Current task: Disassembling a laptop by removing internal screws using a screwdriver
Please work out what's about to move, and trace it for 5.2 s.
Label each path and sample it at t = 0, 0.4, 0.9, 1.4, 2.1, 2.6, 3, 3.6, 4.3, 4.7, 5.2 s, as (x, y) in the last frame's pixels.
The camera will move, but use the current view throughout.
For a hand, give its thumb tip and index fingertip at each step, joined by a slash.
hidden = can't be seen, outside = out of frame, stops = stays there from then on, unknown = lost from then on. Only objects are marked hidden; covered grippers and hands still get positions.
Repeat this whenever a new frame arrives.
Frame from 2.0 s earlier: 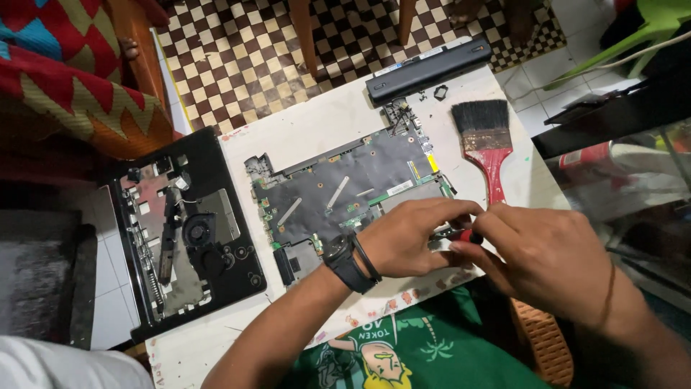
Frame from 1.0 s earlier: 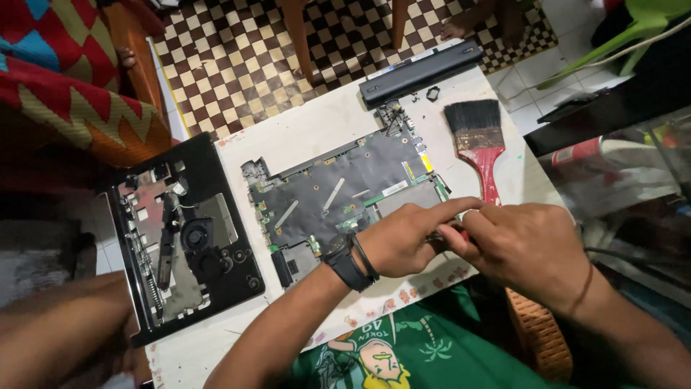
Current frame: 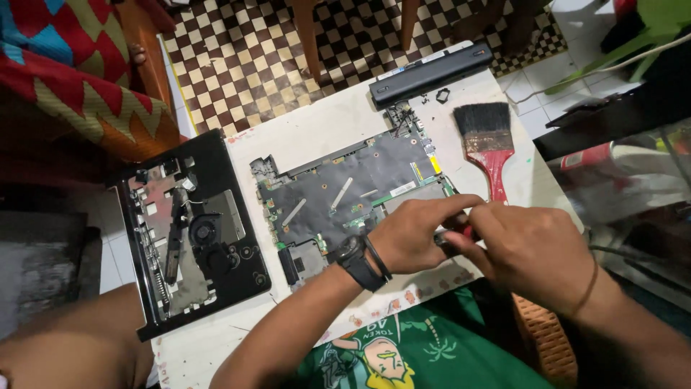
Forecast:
red-handled screwdriver: (462, 231) (464, 234) (462, 231) (464, 233) (458, 232) (460, 233) (459, 240) (462, 237) (461, 243) (456, 246) (461, 240)
left hand: (458, 237)/(483, 210) (448, 243)/(483, 201) (473, 251)/(479, 201) (435, 247)/(484, 220) (435, 240)/(444, 240) (437, 246)/(465, 241) (456, 246)/(465, 238) (431, 240)/(468, 236) (439, 246)/(472, 236) (431, 243)/(462, 239) (448, 245)/(468, 236)
right hand: (448, 242)/(486, 237) (469, 246)/(470, 224) (452, 251)/(479, 236) (458, 234)/(490, 241) (461, 248)/(449, 223) (457, 251)/(484, 244) (439, 261)/(484, 244) (457, 256)/(461, 231) (465, 256)/(469, 243) (472, 255)/(456, 238) (472, 253)/(480, 252)

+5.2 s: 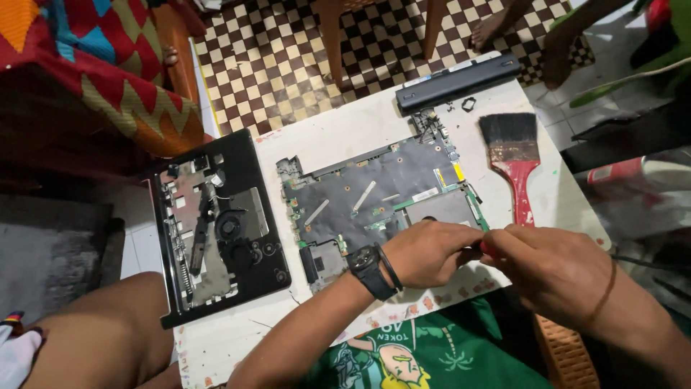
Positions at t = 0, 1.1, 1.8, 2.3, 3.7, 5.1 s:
red-handled screwdriver: (484, 246) (479, 185) (493, 173) (473, 181) (522, 154) (494, 123)
left hand: (469, 252)/(490, 244) (381, 259)/(355, 191) (361, 276)/(319, 237) (358, 269)/(327, 241) (333, 269)/(323, 255) (336, 271)/(326, 257)
right hand: (495, 261)/(503, 260) (484, 204)/(499, 191) (502, 191)/(508, 173) (484, 199)/(490, 181) (531, 167)/(539, 151) (501, 134)/(502, 117)

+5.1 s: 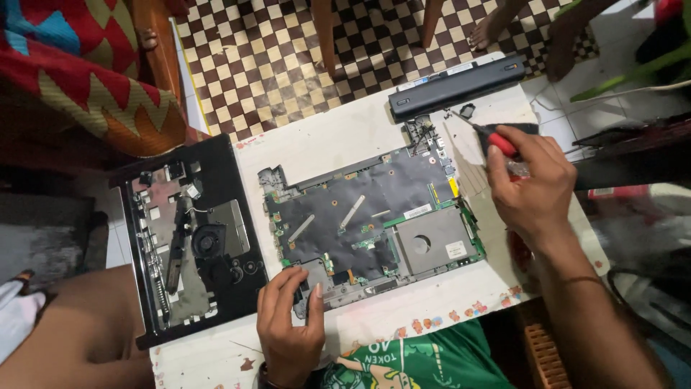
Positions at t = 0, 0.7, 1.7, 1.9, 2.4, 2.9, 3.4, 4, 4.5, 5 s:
red-handled screwdriver: (488, 135) (468, 129) (484, 143) (498, 151) (505, 165) (503, 166) (517, 163) (518, 167) (481, 214) (458, 233)
tiny screw: hidden (443, 112) (445, 117) (450, 116) (456, 126) (455, 127) hidden hidden (422, 175) (396, 195)
left hand: (317, 289)/(307, 273) (317, 289)/(307, 272) (313, 291)/(303, 273) (330, 278)/(320, 257) (440, 117)/(438, 125) (455, 123)/(449, 135) (444, 125)/(438, 131) (452, 115)/(451, 113) (413, 179)/(420, 171) (386, 200)/(401, 195)
right hand: (495, 147)/(498, 129) (474, 142)/(474, 125) (492, 159)/(496, 137) (509, 168)/(514, 147) (515, 185)/(523, 165) (511, 186)/(522, 165) (524, 181)/(532, 163) (528, 186)/(537, 166) (499, 236)/(503, 212) (483, 259)/(487, 233)

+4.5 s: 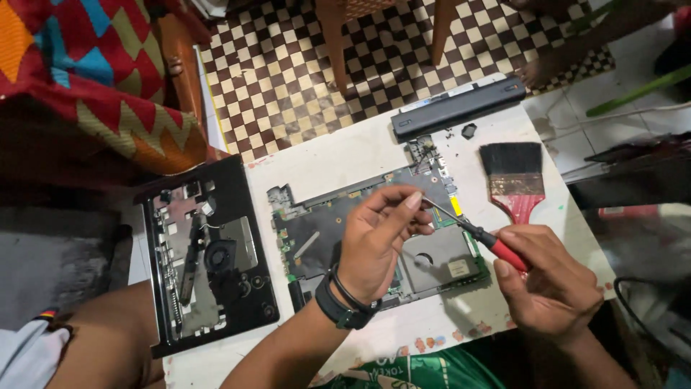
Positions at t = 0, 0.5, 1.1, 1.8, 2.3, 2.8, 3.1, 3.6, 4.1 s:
red-handled screwdriver: (482, 237) (459, 256) (446, 278) (344, 218) (272, 197) (265, 203) stops
tiny screw: (422, 198) (397, 218) (380, 246) hidden hidden hidden hidden hidden hidden
left hand: (413, 202)/(420, 194) (386, 223)/(402, 218) (371, 250)/(385, 244) (258, 209)/(259, 200) (270, 216)/(279, 203) (279, 218)/(282, 210) (280, 214)/(282, 207) (284, 217)/(280, 205) (286, 217)/(283, 217)
right hand: (500, 259)/(504, 235) (484, 282)/(487, 256) (470, 304)/(469, 272) (352, 231)/(353, 206) (271, 203)/(265, 185) (266, 212)/(256, 191) (266, 209)/(254, 189) (257, 212)/(266, 199) (260, 219)/(264, 204)

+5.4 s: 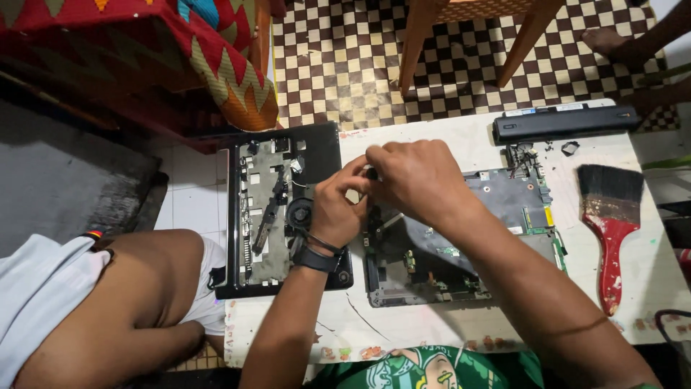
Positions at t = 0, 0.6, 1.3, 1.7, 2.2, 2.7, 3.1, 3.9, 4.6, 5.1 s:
red-handled screwdriver: (371, 174) hidden hidden hidden hidden hidden hidden hidden (656, 146) (637, 148)
left hand: (380, 185)/(376, 183) (379, 187)/(377, 184) (371, 188)/(379, 183) (366, 187)/(375, 182) (363, 191)/(373, 186) (374, 194)/(364, 198) (369, 198)/(363, 198) (367, 199)/(355, 201) (384, 197)/(380, 178) (383, 195)/(381, 179)
right hand: (369, 184)/(379, 171) (373, 181)/(372, 180) (378, 181)/(372, 177) (372, 175)/(365, 174) (371, 176)/(364, 172) (369, 195)/(359, 170) (373, 195)/(365, 169) (374, 200)/(363, 178) outside/(674, 146) (669, 136)/(655, 145)

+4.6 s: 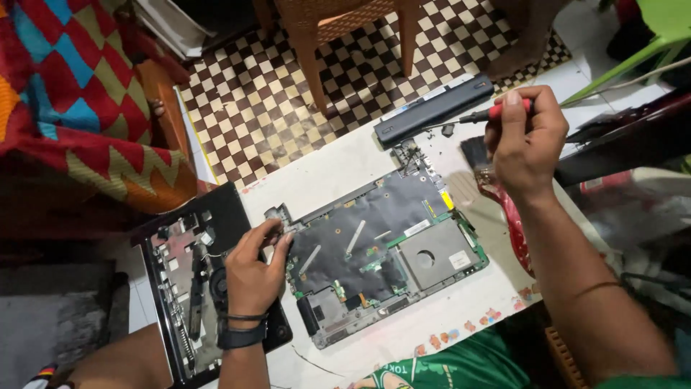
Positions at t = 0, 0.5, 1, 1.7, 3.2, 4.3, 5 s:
red-handled screwdriver: (488, 113) (485, 116) (476, 125) (479, 134) (498, 138) stops
left hand: (289, 238)/(280, 221) (288, 236)/(281, 222) (288, 236)/(281, 221) (287, 237)/(280, 222) (444, 169)/(438, 158) (408, 141)/(417, 144) (409, 142)/(421, 141)
right hand: (512, 91)/(502, 109) (503, 98)/(499, 108) (492, 108)/(488, 118) (498, 112)/(496, 128) (524, 119)/(510, 128) (521, 119)/(518, 126) (514, 122)/(511, 124)

